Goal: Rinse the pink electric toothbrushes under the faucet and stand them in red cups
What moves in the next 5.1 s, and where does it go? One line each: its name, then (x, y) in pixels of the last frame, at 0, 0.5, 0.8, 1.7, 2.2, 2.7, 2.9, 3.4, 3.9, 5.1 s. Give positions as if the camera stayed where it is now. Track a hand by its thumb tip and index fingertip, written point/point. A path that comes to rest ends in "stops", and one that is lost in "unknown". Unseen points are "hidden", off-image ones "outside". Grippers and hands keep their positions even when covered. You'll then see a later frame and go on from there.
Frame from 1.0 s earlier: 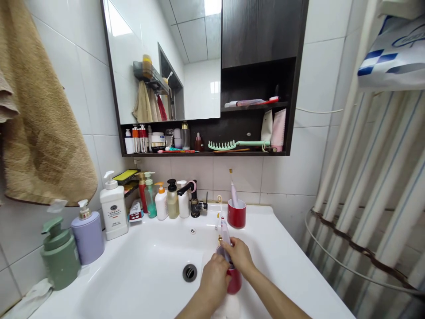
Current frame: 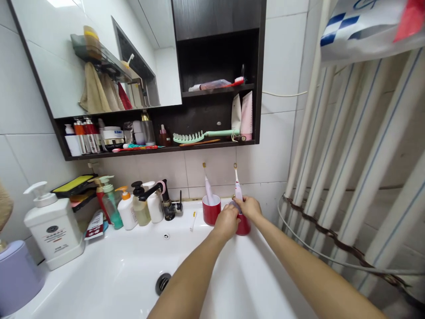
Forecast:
pink and blue electric toothbrush: (209, 191) (209, 191) (203, 222) (200, 258) (193, 274) (192, 276) (191, 276) (190, 279) (189, 281) (192, 271)
red cup: (242, 222) (236, 215) stops
red cup: (211, 210) (215, 213) (209, 254) (197, 269) stops
white toothbrush head: (205, 170) (205, 170) (199, 193) (173, 211) (169, 231) (167, 230) (166, 231) (166, 232) (164, 235) hidden
left hand: (238, 219)/(242, 217) (212, 215)/(215, 214) (202, 255)/(206, 250) (174, 238)/(183, 237) (175, 239)/(177, 243) (173, 239)/(175, 244) (173, 239)/(175, 243) (173, 240)/(174, 245) (170, 238)/(172, 243) unknown
right hand: (236, 200)/(236, 198) (235, 192)/(237, 189) (205, 230)/(207, 222) (188, 260)/(186, 250) (187, 287)/(183, 284) (184, 286)/(181, 288) (184, 288)/(182, 287) (184, 286)/(180, 294) (182, 290)/(180, 296) (186, 284)/(186, 275)

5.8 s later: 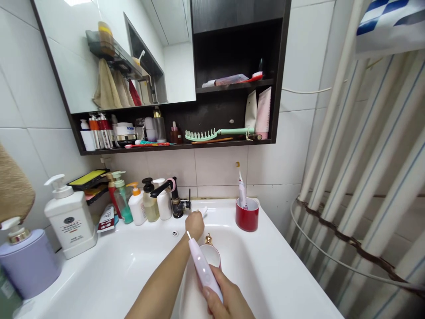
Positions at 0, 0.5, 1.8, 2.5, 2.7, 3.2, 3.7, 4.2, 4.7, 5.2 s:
pink and blue electric toothbrush: (205, 272) (200, 286) (205, 281) (206, 280) (206, 283) (207, 233) (207, 233) (216, 192) stops
red cup: (209, 261) (209, 261) (209, 261) (209, 261) (209, 261) (209, 282) (212, 272) (220, 215) (219, 210) (215, 213)
white toothbrush head: (203, 214) (179, 229) (184, 225) (186, 223) (186, 223) (214, 187) (207, 203) (215, 171) stops
left hand: (202, 220)/(203, 220) (181, 235)/(182, 228) (192, 236)/(192, 236) (194, 234)/(194, 237) (194, 233)/(195, 236) (199, 275)/(204, 267) (205, 272)/(212, 272) (216, 216)/(220, 215) (213, 208)/(213, 195) (209, 209)/(208, 197)
right hand: (203, 287)/(199, 273) (196, 291)/(194, 289) (201, 285)/(198, 285) (201, 281)/(199, 285) (201, 282)/(198, 290) (203, 230)/(204, 231) (204, 235)/(204, 239) (225, 212)/(226, 205) (225, 212)/(230, 198) (223, 208)/(222, 195)

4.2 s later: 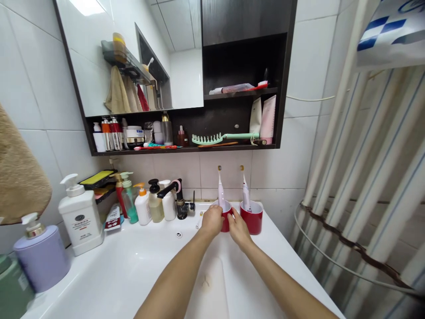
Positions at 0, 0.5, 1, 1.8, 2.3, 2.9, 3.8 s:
pink electric toothbrush with cartoon print: (246, 196) (246, 196) (246, 196) (249, 201) (228, 252) (205, 251) (207, 284)
red cup: (252, 218) (252, 218) (252, 218) (250, 226) (219, 284) (208, 287) (207, 275)
white toothbrush head: (242, 173) (242, 173) (242, 173) (248, 176) (233, 213) (205, 213) (177, 224)
left hand: (221, 218)/(225, 217) (219, 210)/(218, 197) (219, 210)/(216, 198) (208, 235)/(215, 257) (217, 255)/(209, 239) (205, 248)/(204, 237) (185, 229)/(188, 232)
right hand: (230, 214)/(231, 207) (230, 214)/(235, 201) (231, 209)/(229, 197) (251, 223)/(252, 223) (224, 284)/(219, 277) (208, 286)/(205, 273) (206, 280)/(206, 295)

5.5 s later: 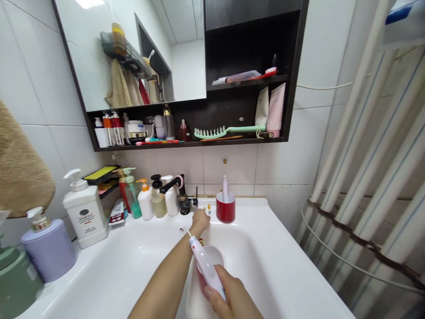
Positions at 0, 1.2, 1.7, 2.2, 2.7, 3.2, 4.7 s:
pink electric toothbrush with cartoon print: (208, 270) (208, 284) (206, 285) (208, 283) (208, 288) (212, 283) (213, 285)
white toothbrush head: (209, 211) (185, 223) (184, 224) (183, 223) (185, 224) (189, 224) (194, 213)
left hand: (208, 218)/(209, 221) (189, 226)/(187, 232) (187, 226)/(187, 231) (190, 228)/(188, 232) (193, 228)/(192, 234) (197, 230)/(198, 236) (198, 229)/(204, 231)
right hand: (207, 290)/(206, 285) (210, 288)/(209, 294) (207, 289)/(207, 296) (211, 288)/(208, 292) (206, 284)/(209, 296) (206, 281)/(209, 290) (211, 263)/(210, 279)

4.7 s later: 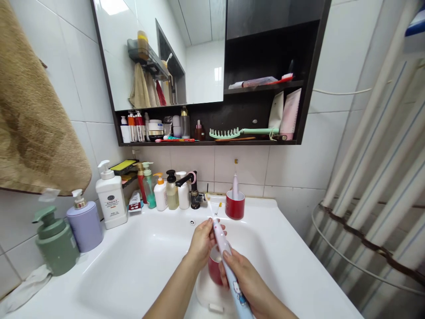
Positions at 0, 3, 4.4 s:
pink electric toothbrush with cartoon print: (228, 261) (264, 192) (264, 192)
pink and blue electric toothbrush: (235, 187) (218, 235) (234, 260)
red cup: (234, 206) (229, 271) (223, 258)
white toothbrush head: (236, 167) (212, 206) (213, 216)
white toothbrush head: (210, 205) (268, 170) (268, 170)
left hand: (213, 219)/(217, 222) (226, 270)/(228, 264) (221, 226)/(225, 230)
right hand: (225, 247)/(223, 260) (220, 238)/(218, 236) (230, 259)/(224, 260)

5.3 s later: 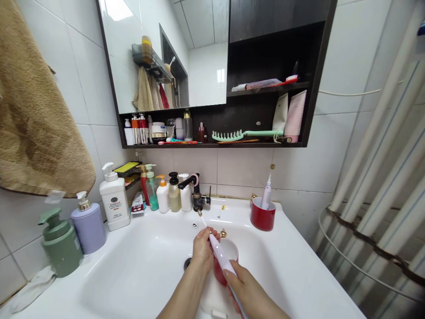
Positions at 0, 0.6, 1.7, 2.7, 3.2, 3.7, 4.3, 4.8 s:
pink and blue electric toothbrush: (224, 264) (219, 278) hidden (227, 273) (227, 274) (229, 271) stops
white toothbrush head: (203, 220) (195, 219) (218, 207) (216, 210) stops
white toothbrush head: (222, 211) (222, 211) (222, 211) (202, 221) (202, 221) (204, 220) (209, 219) (209, 219)
left hand: (210, 228)/(211, 229) (202, 226)/(204, 227) (221, 216)/(223, 215) (207, 228)/(208, 228) (208, 227)/(209, 229) (213, 228)/(212, 231) (218, 228)/(217, 232) (219, 228)/(218, 230)
right hand: (224, 269)/(221, 274) (221, 287)/(219, 291) unknown

